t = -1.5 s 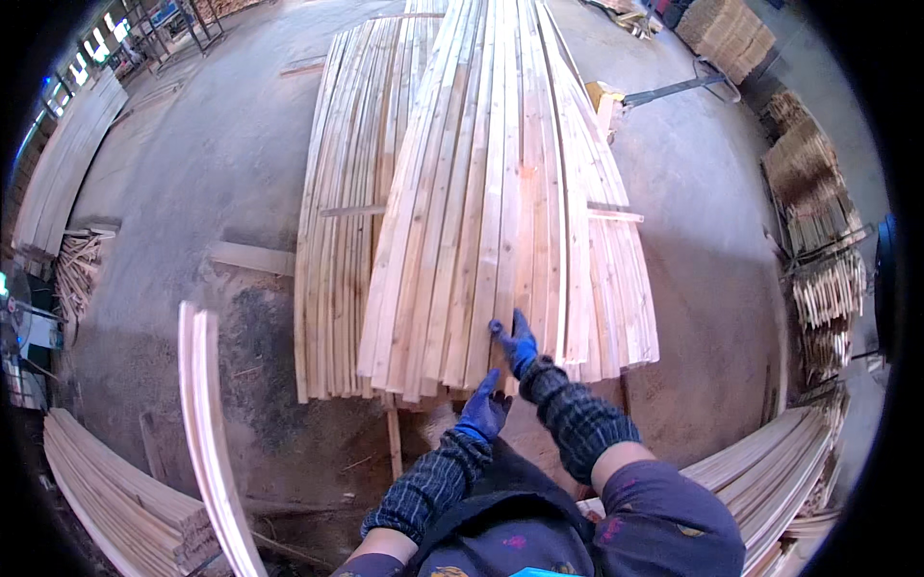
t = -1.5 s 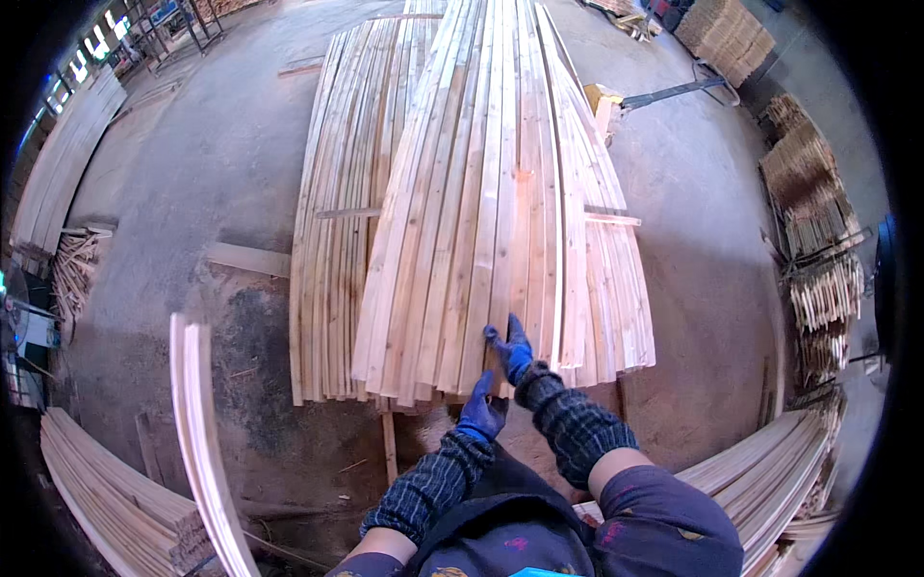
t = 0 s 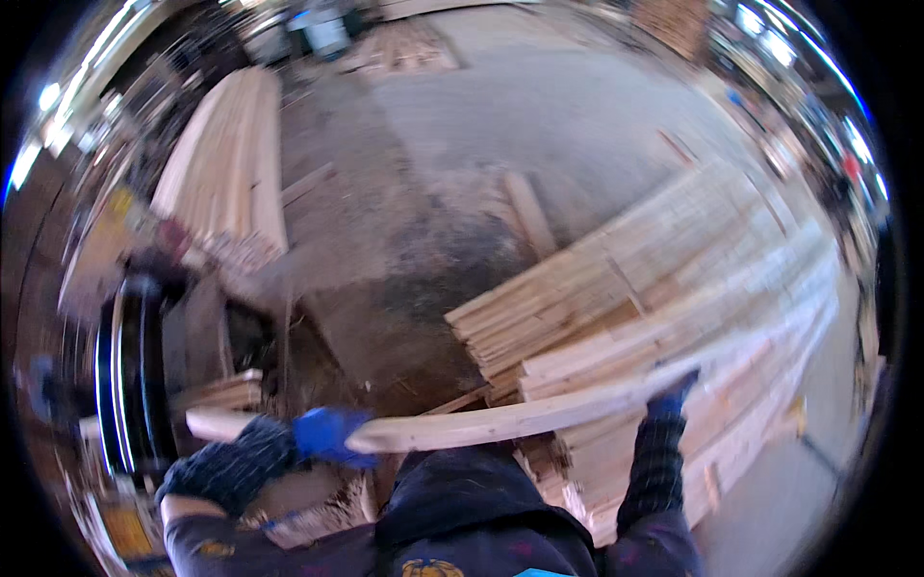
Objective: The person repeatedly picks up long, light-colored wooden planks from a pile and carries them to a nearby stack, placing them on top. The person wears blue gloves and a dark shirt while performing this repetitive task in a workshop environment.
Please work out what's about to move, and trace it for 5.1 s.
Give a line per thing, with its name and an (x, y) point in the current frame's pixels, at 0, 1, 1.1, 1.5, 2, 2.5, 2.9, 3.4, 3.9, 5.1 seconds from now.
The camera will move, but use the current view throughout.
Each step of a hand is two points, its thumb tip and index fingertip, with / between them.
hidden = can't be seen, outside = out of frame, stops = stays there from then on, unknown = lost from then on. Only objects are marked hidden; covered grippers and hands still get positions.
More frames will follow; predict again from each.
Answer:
bundle of long wooden planks: (592, 402) (500, 314) (511, 308) (561, 297) (538, 336) (539, 316) (579, 307) (575, 315) (575, 315) hidden
bundle of long wooden planks: hidden hidden hidden hidden hidden hidden (699, 394) (698, 400) (706, 388) (690, 373)
left hand: (374, 464)/(382, 431) (246, 397)/(240, 375) (242, 389)/(237, 368) (391, 374)/(389, 334) (303, 406)/(310, 376) (400, 387)/(410, 331) (457, 379)/(474, 320) (534, 362)/(544, 319) (566, 448)/(570, 452) (526, 440)/(523, 433)
right hand: (696, 368)/(680, 352) (565, 310)/(546, 293) (535, 318)/(504, 298) (457, 352)/(428, 335) (539, 352)/(518, 332) (481, 389)/(470, 381) (608, 442)/(618, 453) (607, 435)/(622, 445) (601, 432)/(619, 446) (630, 421)/(618, 411)

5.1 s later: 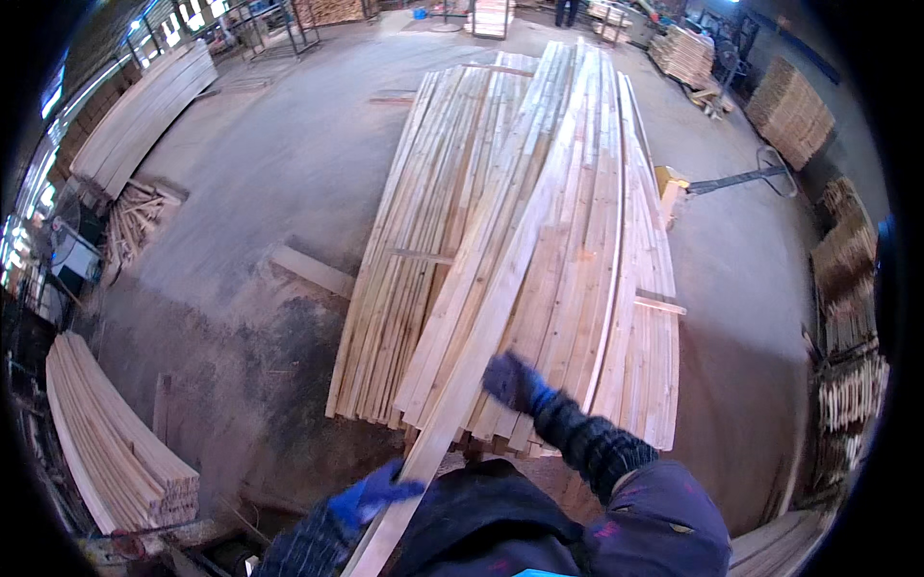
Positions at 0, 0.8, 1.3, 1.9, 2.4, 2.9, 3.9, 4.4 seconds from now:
bundle of long wooden planks: (501, 296) (329, 514) (268, 543) (271, 484) (280, 440) (265, 412) (305, 427) (305, 427)
left hand: (419, 485)/(423, 472) (326, 555)/(290, 530) outside (309, 517)/(275, 492) outside/(270, 557) (304, 509)/(266, 478) (397, 459)/(374, 425) (492, 433)/(487, 411)
right hand: (504, 368)/(486, 371) (451, 313)/(422, 322) (336, 341)/(328, 330) (313, 453)/(298, 464) (352, 397)/(327, 398) (314, 479)/(311, 486) (481, 388)/(516, 372) (481, 392)/(510, 380)

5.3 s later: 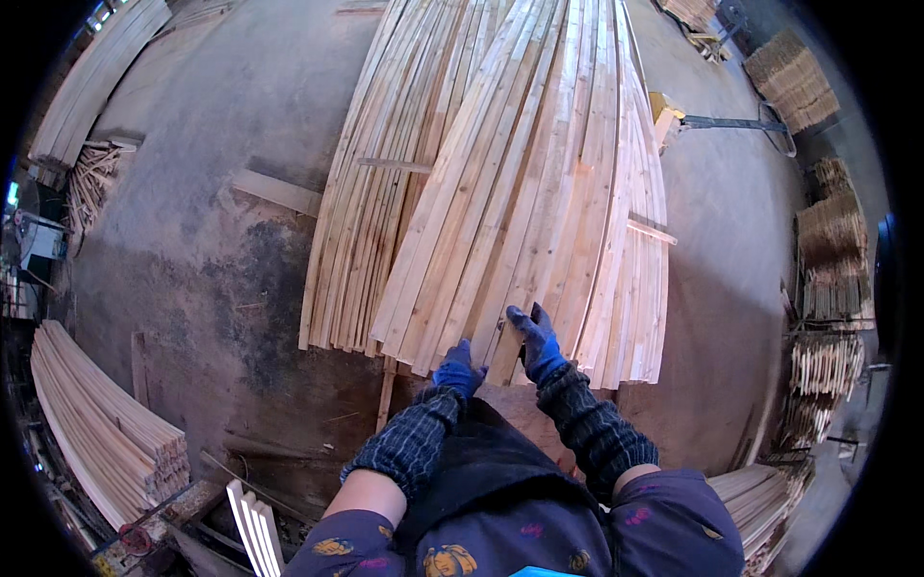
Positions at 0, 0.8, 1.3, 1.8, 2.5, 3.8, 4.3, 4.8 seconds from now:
bundle of long wooden planks: (546, 195) (541, 178) (494, 175) (443, 213) (285, 473) (280, 432) (289, 428) (299, 382)
left hand: (485, 370)/(464, 344) (488, 329)/(504, 339) (474, 247)/(469, 248) (378, 483)/(333, 450) (288, 540)/(254, 522) (291, 517)/(258, 494) (302, 494)/(266, 469) (307, 543)/(275, 522)
right hand: (513, 310)/(515, 300) (537, 230)/(539, 229) (414, 380)/(403, 370) (488, 225)/(459, 237) (387, 238)/(341, 246) (318, 310)/(304, 302) (290, 418)/(285, 417) (316, 341)/(304, 336)

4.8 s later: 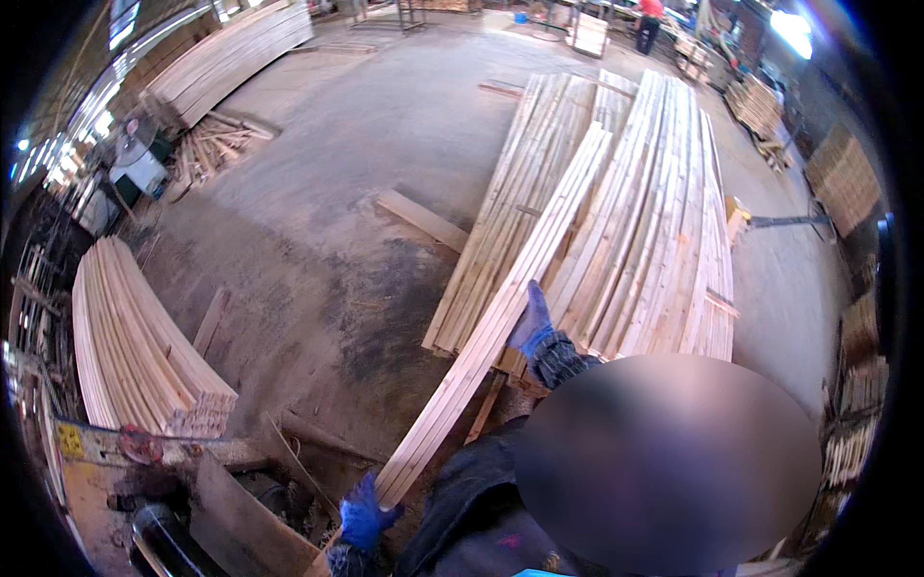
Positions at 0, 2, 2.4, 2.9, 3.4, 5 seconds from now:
short wooden slat: (485, 408) (486, 427) (457, 448) (499, 355) (647, 320) (636, 328)
left hand: (404, 504)/(375, 474) (485, 465)/(460, 457) (471, 485)/(467, 489) (535, 411)/(501, 390) (667, 362)/(652, 341) (659, 342)/(650, 319)
right hand: (528, 285)/(498, 293) (672, 359)/(676, 338) (690, 358)/(697, 341) (661, 357)/(670, 344) (666, 297)/(679, 286) (671, 228)/(684, 228)

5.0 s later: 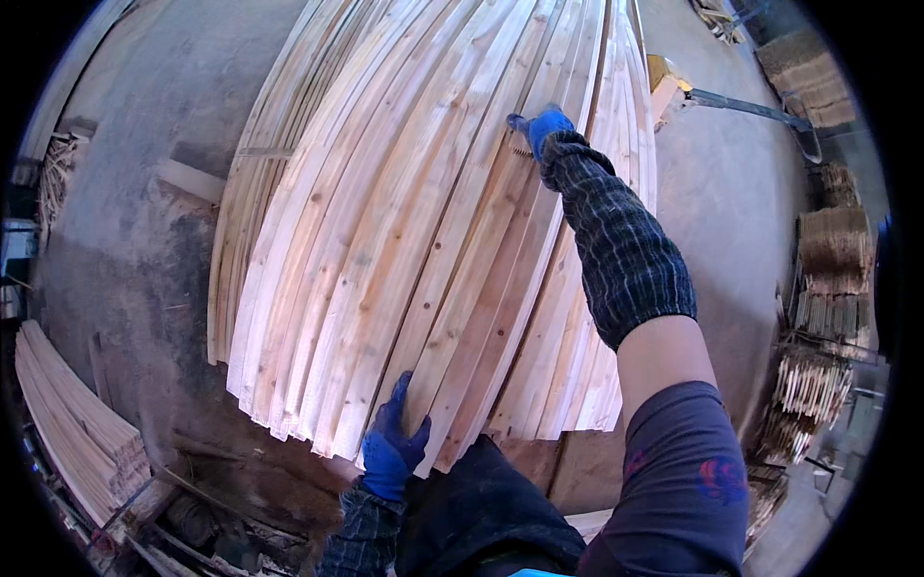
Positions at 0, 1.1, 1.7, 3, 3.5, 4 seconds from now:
short wooden slat: (459, 296) (458, 287) (459, 287) (439, 372) (432, 367) (449, 331)
bundle of long wooden planks: (494, 209) (489, 206) (495, 203) (468, 288) (472, 283) (497, 224)
left hand: (425, 418)/(403, 376) (418, 415)/(397, 373) (418, 418)/(399, 378) (380, 467)/(371, 456) (399, 445)/(389, 434) (390, 435)/(406, 421)
right hand: (507, 120)/(547, 114) (510, 120)/(538, 123) (513, 120)/(545, 121) (493, 214)/(512, 180) (476, 233)/(510, 196) (464, 352)/(484, 315)

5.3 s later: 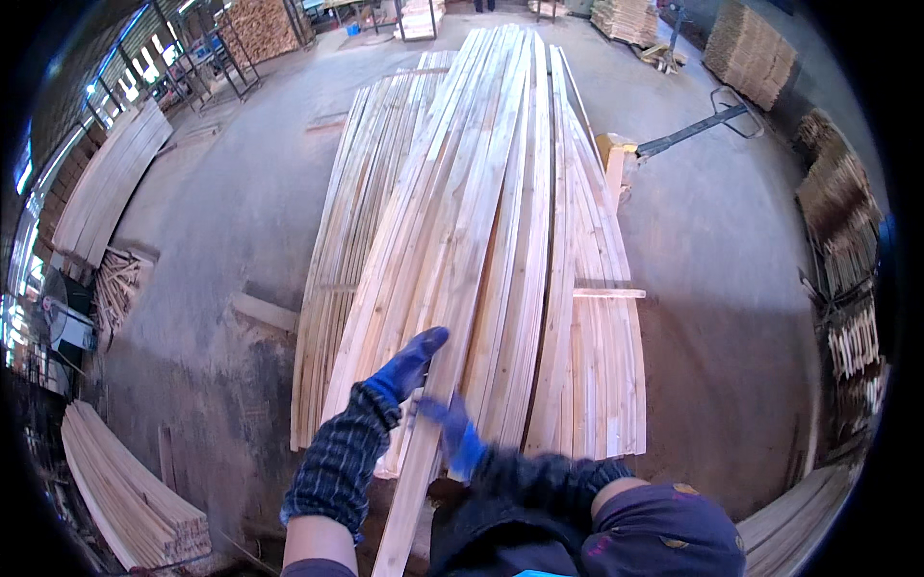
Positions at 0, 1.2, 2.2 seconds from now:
short wooden slat: (436, 397) (308, 481) (231, 518)
bundle of long wooden planks: (465, 274) (322, 414) (256, 435)
left hand: (442, 342)/(447, 339) outside/(281, 565) (244, 542)/(213, 508)
right hand: (423, 402)/(424, 395) (339, 412)/(327, 386) (332, 214)/(322, 221)

